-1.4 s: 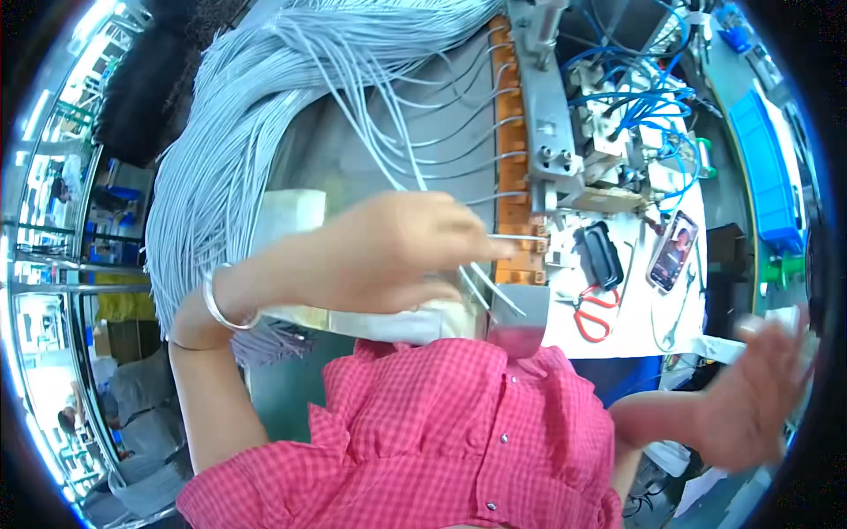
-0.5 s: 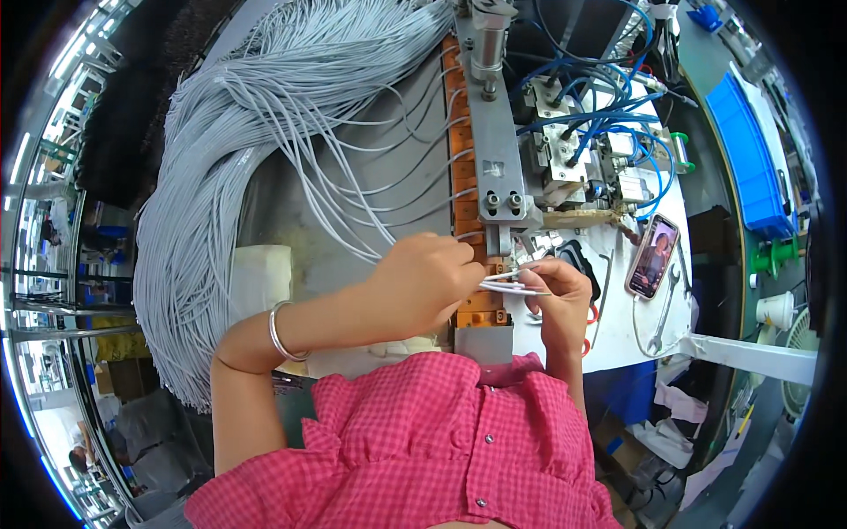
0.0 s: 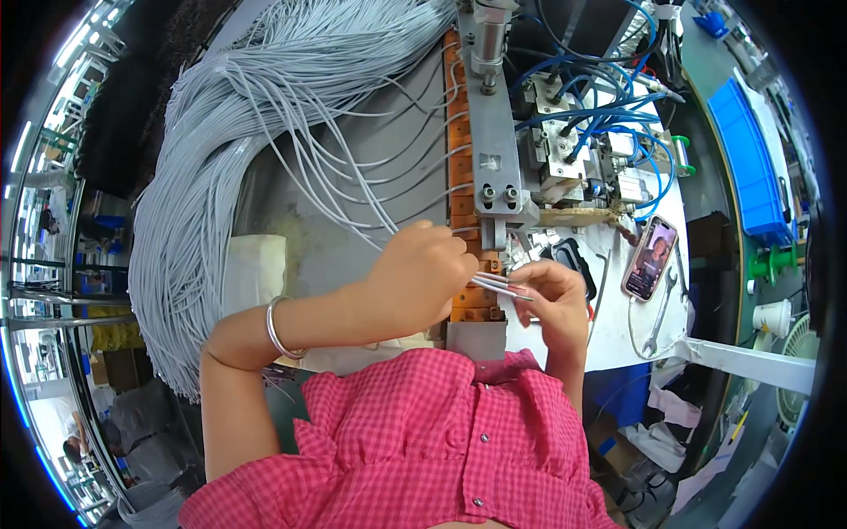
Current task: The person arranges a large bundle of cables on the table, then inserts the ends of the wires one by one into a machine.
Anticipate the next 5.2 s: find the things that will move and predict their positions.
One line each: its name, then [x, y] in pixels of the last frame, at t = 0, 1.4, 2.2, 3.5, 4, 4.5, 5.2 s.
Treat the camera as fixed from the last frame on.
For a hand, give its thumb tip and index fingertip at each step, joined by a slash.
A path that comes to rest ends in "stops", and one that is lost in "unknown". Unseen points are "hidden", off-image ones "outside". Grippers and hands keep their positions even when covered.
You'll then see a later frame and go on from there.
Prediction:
thin bunch of grey cables: [337, 192] [330, 200] [327, 210] [290, 221] [296, 236] [281, 245] [313, 368]
left hand: [446, 285]/[453, 281] [447, 285]/[457, 279] [444, 298]/[457, 293] [437, 343]/[459, 338] [456, 376]/[470, 368] [472, 393]/[494, 389] [289, 213]/[306, 180]
right hand: [510, 291]/[507, 287] [512, 288]/[507, 283] [520, 273]/[521, 282] [536, 316]/[534, 311] [546, 338]/[549, 335] [566, 338]/[564, 350] [601, 395]/[597, 394]

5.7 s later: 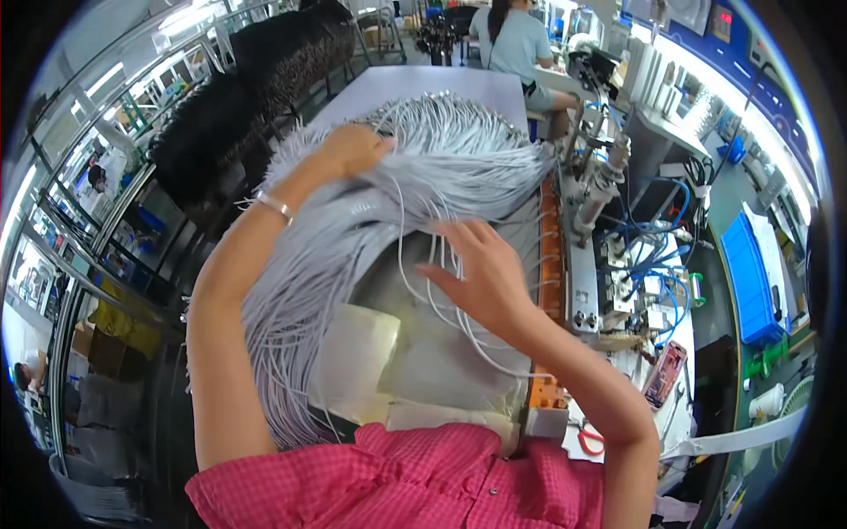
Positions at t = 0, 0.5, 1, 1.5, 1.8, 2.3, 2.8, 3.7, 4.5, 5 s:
large pile of grey cables: [355, 218] [335, 217] [357, 229] [355, 219] [369, 211] [355, 227] [498, 209] stops
thick bundle of grey cables: [302, 152] [302, 152] [302, 152] [302, 152] [302, 152] [302, 152] [316, 176] [153, 171] [57, 307] [351, 198]
left hand: [396, 145]/[369, 157] [263, 207]/[253, 214] [234, 262]/[216, 263] [532, 202]/[511, 151] [523, 193]/[508, 164] [489, 112]/[481, 86] [334, 194]/[314, 207] [137, 133]/[135, 141] unknown
right hand: [428, 262]/[442, 227] [346, 203]/[360, 174] [368, 226]/[376, 200] [467, 442]/[458, 425] [485, 431]/[473, 414] [492, 422]/[479, 407] [492, 424]/[490, 416] [506, 415]/[504, 413] unknown

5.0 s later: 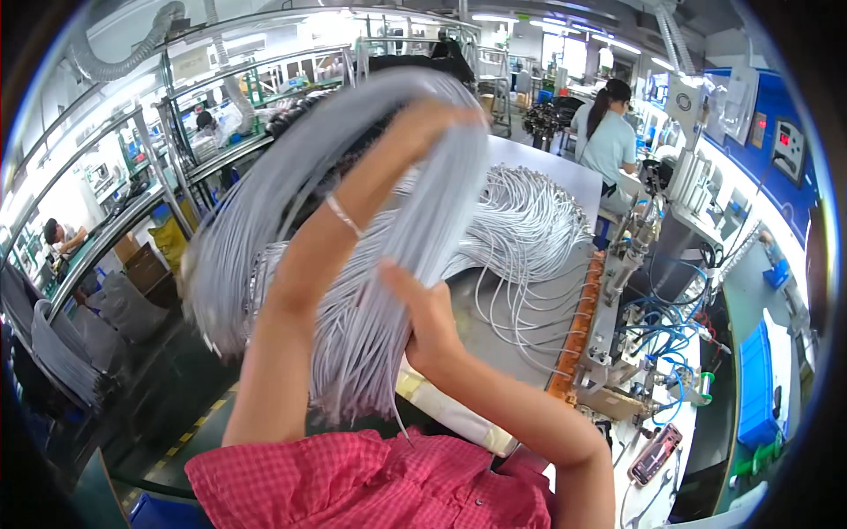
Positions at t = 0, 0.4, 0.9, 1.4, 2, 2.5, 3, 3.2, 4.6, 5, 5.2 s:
thick bundle of grey cables: [430, 126] [465, 227] [471, 228] [473, 237] [469, 234] [468, 241] [468, 231] [477, 258] stops
handful of grey cables: hidden hidden hidden hidden hidden hidden [491, 313] [515, 319] [489, 327] [539, 333] [526, 335]
left hand: [478, 136]/[481, 122] [493, 220]/[494, 218] [498, 221]/[498, 227] [498, 222]/[498, 228] [489, 225]/[491, 222] [495, 225]/[479, 215] [512, 212]/[496, 204] [519, 289]/[511, 286] [481, 383]/[488, 382] [561, 396]/[575, 389] [551, 400]/[563, 392]
right hand: [374, 274]/[369, 266] [483, 301]/[492, 305] [355, 460]/[355, 446] [371, 353]/[377, 344] [425, 342]/[437, 338] [464, 366]/[453, 376] [486, 301]/[489, 298] [492, 363]/[493, 356] [638, 476]/[632, 470] [604, 425]/[606, 419] [586, 420]/[588, 413]

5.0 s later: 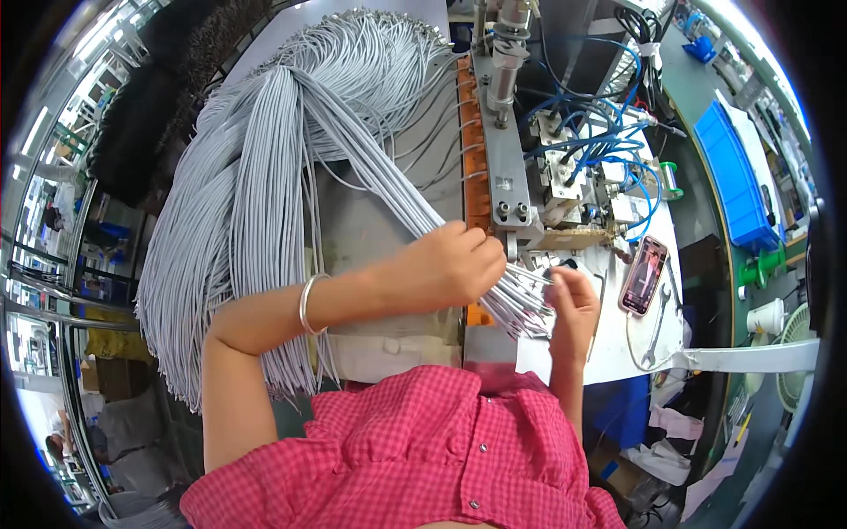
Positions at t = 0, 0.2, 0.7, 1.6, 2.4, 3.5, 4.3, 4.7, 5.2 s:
handful of grey cables: [404, 201] [390, 210] [402, 216] [396, 213] [394, 214] [396, 211] [395, 216] stops
left hand: [472, 277]/[486, 261] [464, 284]/[474, 267] [477, 294]/[486, 279] [474, 295]/[472, 289] [470, 301]/[475, 290] [466, 302]/[478, 291] [472, 297]/[475, 291] [476, 298]/[479, 287] [461, 302]/[476, 289]
right hand: [556, 281]/[555, 272] [528, 283]/[526, 272] [531, 286]/[532, 281] [524, 291]/[525, 292] [523, 283]/[524, 293] [522, 300]/[519, 294] [522, 287]/[522, 289] [526, 286]/[525, 280] [526, 294]/[525, 289]

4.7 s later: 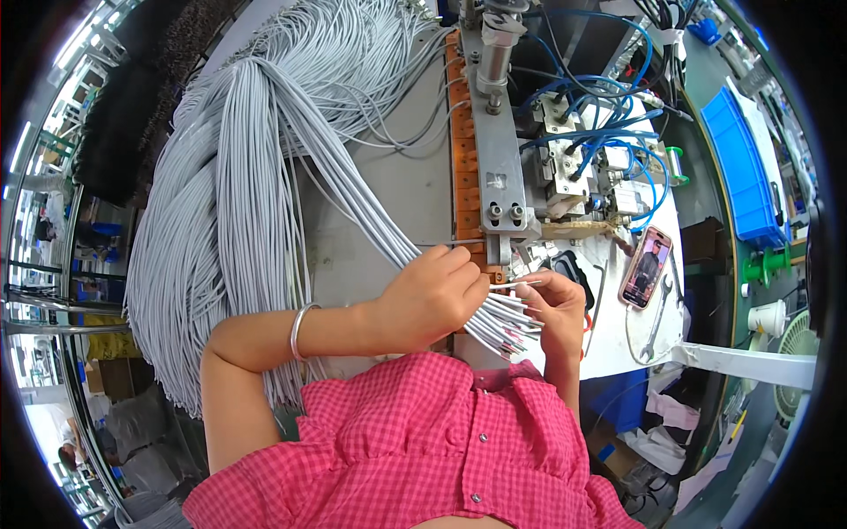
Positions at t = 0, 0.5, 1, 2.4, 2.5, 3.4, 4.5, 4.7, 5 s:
handful of grey cables: [371, 214] [365, 215] [372, 215] [372, 208] [372, 206] [381, 218] [376, 222] [376, 218] [387, 222]
left hand: [461, 305]/[465, 293] [445, 308]/[460, 297] [449, 309]/[463, 302] [457, 301]/[479, 284] [458, 302]/[478, 282] [469, 310]/[483, 291] [458, 310]/[471, 295] [457, 311]/[471, 300] [467, 311]/[478, 300]
right hand: [518, 288]/[517, 281] [517, 297]/[517, 291] [518, 291]/[520, 290] [521, 285]/[518, 281] [519, 285]/[515, 281] [523, 288]/[528, 293] [522, 300]/[522, 290] [517, 309]/[515, 301] [523, 293]/[528, 293]

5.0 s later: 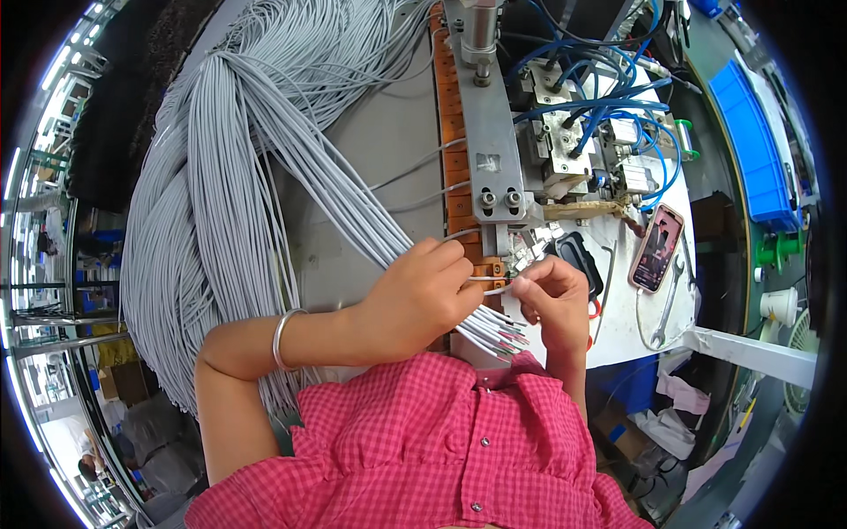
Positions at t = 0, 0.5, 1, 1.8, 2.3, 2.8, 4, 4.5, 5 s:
left hand: [449, 308]/[460, 295] [460, 305]/[455, 297] [448, 306]/[452, 297] [454, 305]/[472, 278] [450, 303]/[455, 294] [456, 309]/[460, 295] [448, 301]/[466, 283] stops

